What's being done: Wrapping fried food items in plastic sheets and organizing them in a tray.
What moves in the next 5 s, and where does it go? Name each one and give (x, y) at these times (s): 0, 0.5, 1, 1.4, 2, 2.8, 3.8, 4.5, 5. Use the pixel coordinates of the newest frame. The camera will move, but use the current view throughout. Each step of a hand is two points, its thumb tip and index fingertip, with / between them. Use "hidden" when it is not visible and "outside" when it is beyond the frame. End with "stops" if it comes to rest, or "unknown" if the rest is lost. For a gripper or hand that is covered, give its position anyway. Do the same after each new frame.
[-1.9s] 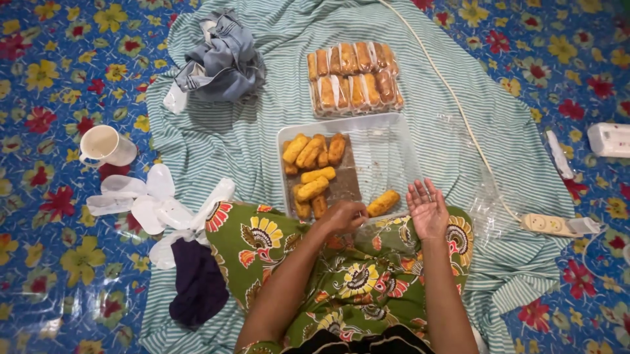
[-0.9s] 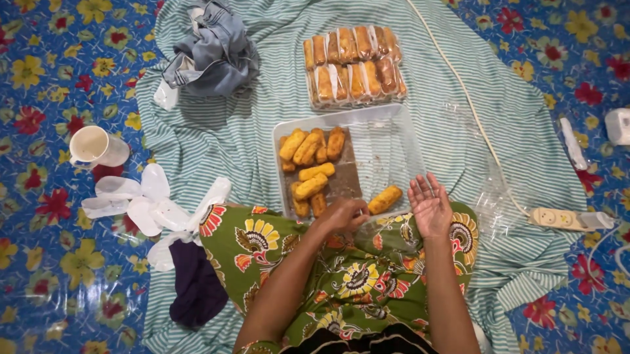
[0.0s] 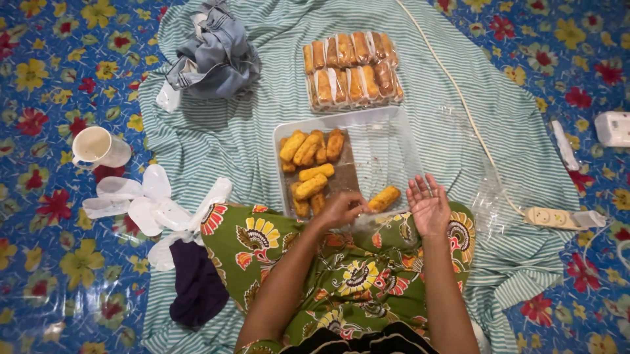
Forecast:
clear plastic sheet: (380, 222) (386, 193) (384, 197) (394, 193) (397, 194) (434, 209) (398, 184) (389, 202) (382, 198)
left hand: (365, 213)/(367, 213) (355, 187)/(354, 182) (362, 188)/(362, 183) (368, 204)/(371, 189) (368, 208)/(368, 190) (324, 168)/(322, 167) (369, 206)/(367, 191) (375, 216)/(377, 206) (366, 201)/(361, 186)
right hand: (444, 185)/(428, 173) (405, 199)/(386, 180) (396, 189)/(380, 172) (398, 190)/(385, 176) (404, 190)/(391, 178) (444, 196)/(427, 182) (414, 184)/(402, 170) (486, 198)/(469, 182) (482, 200)/(466, 184)

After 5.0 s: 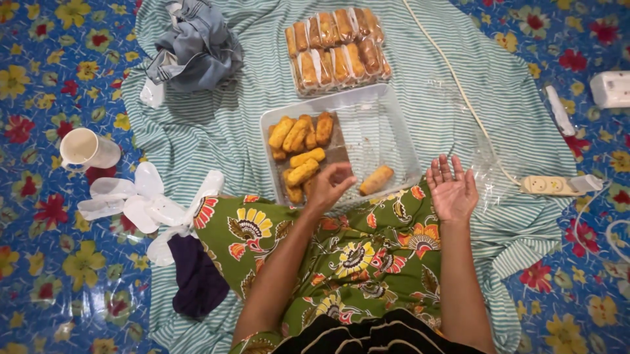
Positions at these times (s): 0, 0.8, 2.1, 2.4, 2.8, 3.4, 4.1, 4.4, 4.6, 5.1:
left hand: (356, 181)/(350, 167) (346, 176)/(347, 169) (350, 183)/(368, 168) (353, 182)/(363, 168) (353, 181)/(362, 170) (354, 182)/(370, 173) (353, 180)/(367, 167) (353, 177)/(365, 163) (351, 178)/(365, 163) (349, 173)/(363, 153)
right hand: (472, 171)/(455, 157) (470, 172)/(453, 158) (439, 168)/(400, 146) (438, 169)/(399, 148) (437, 169)/(398, 149) (436, 167)/(398, 146) (434, 166)/(393, 147) (431, 167)/(388, 149) (430, 167)/(384, 152) (425, 166)/(369, 161)

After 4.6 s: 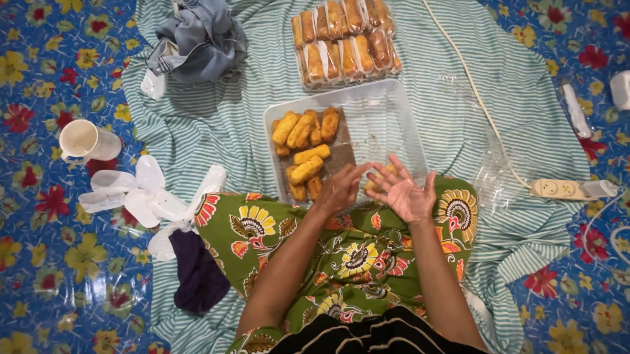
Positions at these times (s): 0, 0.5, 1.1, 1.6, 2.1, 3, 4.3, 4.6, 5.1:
clear plastic sheet: (498, 178) (498, 178) (498, 178) (498, 178) (498, 178) (498, 178) (513, 163) (531, 153) (478, 186)
left hand: (356, 181)/(371, 167) (354, 176)/(369, 157) (361, 174)/(361, 162) (341, 158)/(337, 143) (296, 158)/(333, 141) (347, 174)/(350, 167) (352, 179)/(355, 175) (354, 179)/(356, 172) (473, 229)/(476, 177)
right hand: (439, 174)/(391, 155) (433, 173)/(376, 164) (435, 169)/(391, 164) (348, 178)/(379, 140) (303, 198)/(300, 161) (490, 192)/(526, 177) (514, 175)/(516, 170) (541, 175)/(542, 173) (490, 191)/(493, 194)

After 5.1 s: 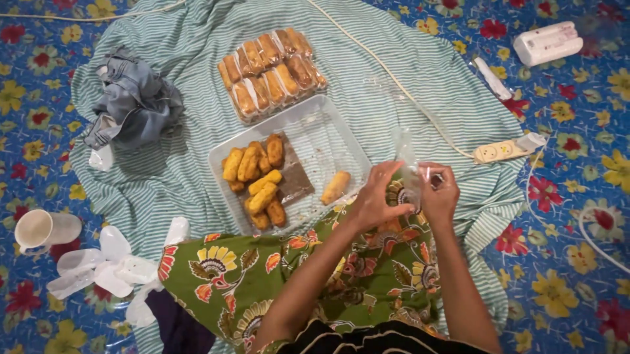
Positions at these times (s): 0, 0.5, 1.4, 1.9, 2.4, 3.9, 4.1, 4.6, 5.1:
white oval paper liner: (176, 232) (176, 232) (176, 232) (176, 232) (176, 232) (276, 169) (296, 175) (315, 166) (307, 175)
clear plastic sheet: (408, 169) (418, 157) (422, 170) (418, 170) (428, 171) stops
left hand: (414, 210)/(402, 162) (398, 175)/(399, 167) (404, 200)/(409, 191) (257, 205)/(255, 191) (119, 266)/(120, 261) (266, 180)/(267, 179) (284, 192)/(280, 188) (263, 188)/(256, 180) (276, 201)/(260, 191)
right hand: (422, 171)/(425, 173) (437, 169)/(440, 172) (439, 174)/(444, 169) (420, 191)/(416, 164) (365, 198)/(361, 189) (314, 181)/(305, 173) (306, 166)/(299, 164) (312, 162)/(306, 157) (320, 153)/(301, 162)

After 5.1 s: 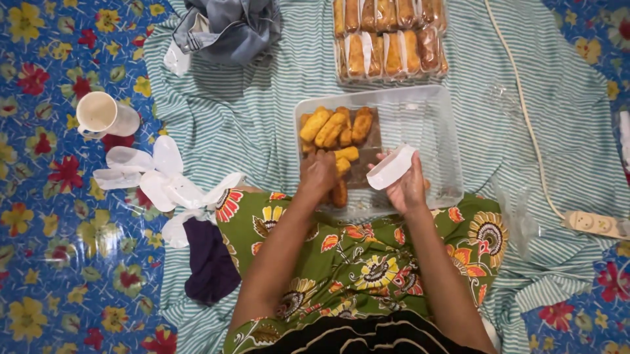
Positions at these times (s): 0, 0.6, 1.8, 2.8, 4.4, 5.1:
golden fried roll: (340, 166) (341, 165) (355, 164) (370, 165) (389, 182) (395, 169)
white oval paper liner: (391, 168) (393, 179) (379, 175) (377, 166) (394, 182) (396, 170)
left hand: (342, 178)/(329, 161) (340, 166)/(332, 164) (360, 180)/(351, 158) (373, 181)/(369, 162) (368, 180)/(397, 170) (345, 153)/(341, 153)
right hand: (418, 153)/(390, 152) (431, 171)/(393, 163) (419, 166)/(386, 156) (409, 159)/(369, 146) (435, 170)/(395, 156) (447, 167)/(402, 150)

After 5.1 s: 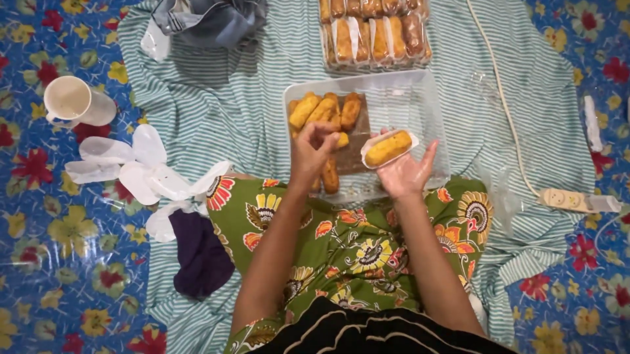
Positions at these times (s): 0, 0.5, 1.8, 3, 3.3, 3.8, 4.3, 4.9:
golden fried roll: (388, 148) (398, 146) (401, 148) (408, 161) (405, 163) (386, 166) (378, 164) (367, 152)
white oval paper liner: (389, 150) (400, 147) (403, 148) (409, 162) (406, 164) (388, 166) (382, 164) (372, 152)
left hand: (340, 133)/(335, 134) (364, 155)/(362, 150) (378, 163)/(376, 151) (355, 145)/(357, 138) (343, 137)/(337, 128) (382, 179)/(378, 152) (380, 180)/(376, 157) (370, 163)/(364, 146)
right hand: (438, 145)/(394, 130) (449, 146)/(407, 128) (418, 147)/(404, 134) (442, 152)/(414, 141) (440, 153)/(409, 143) (422, 153)/(388, 146) (417, 152)/(378, 147) (418, 146)/(379, 141)

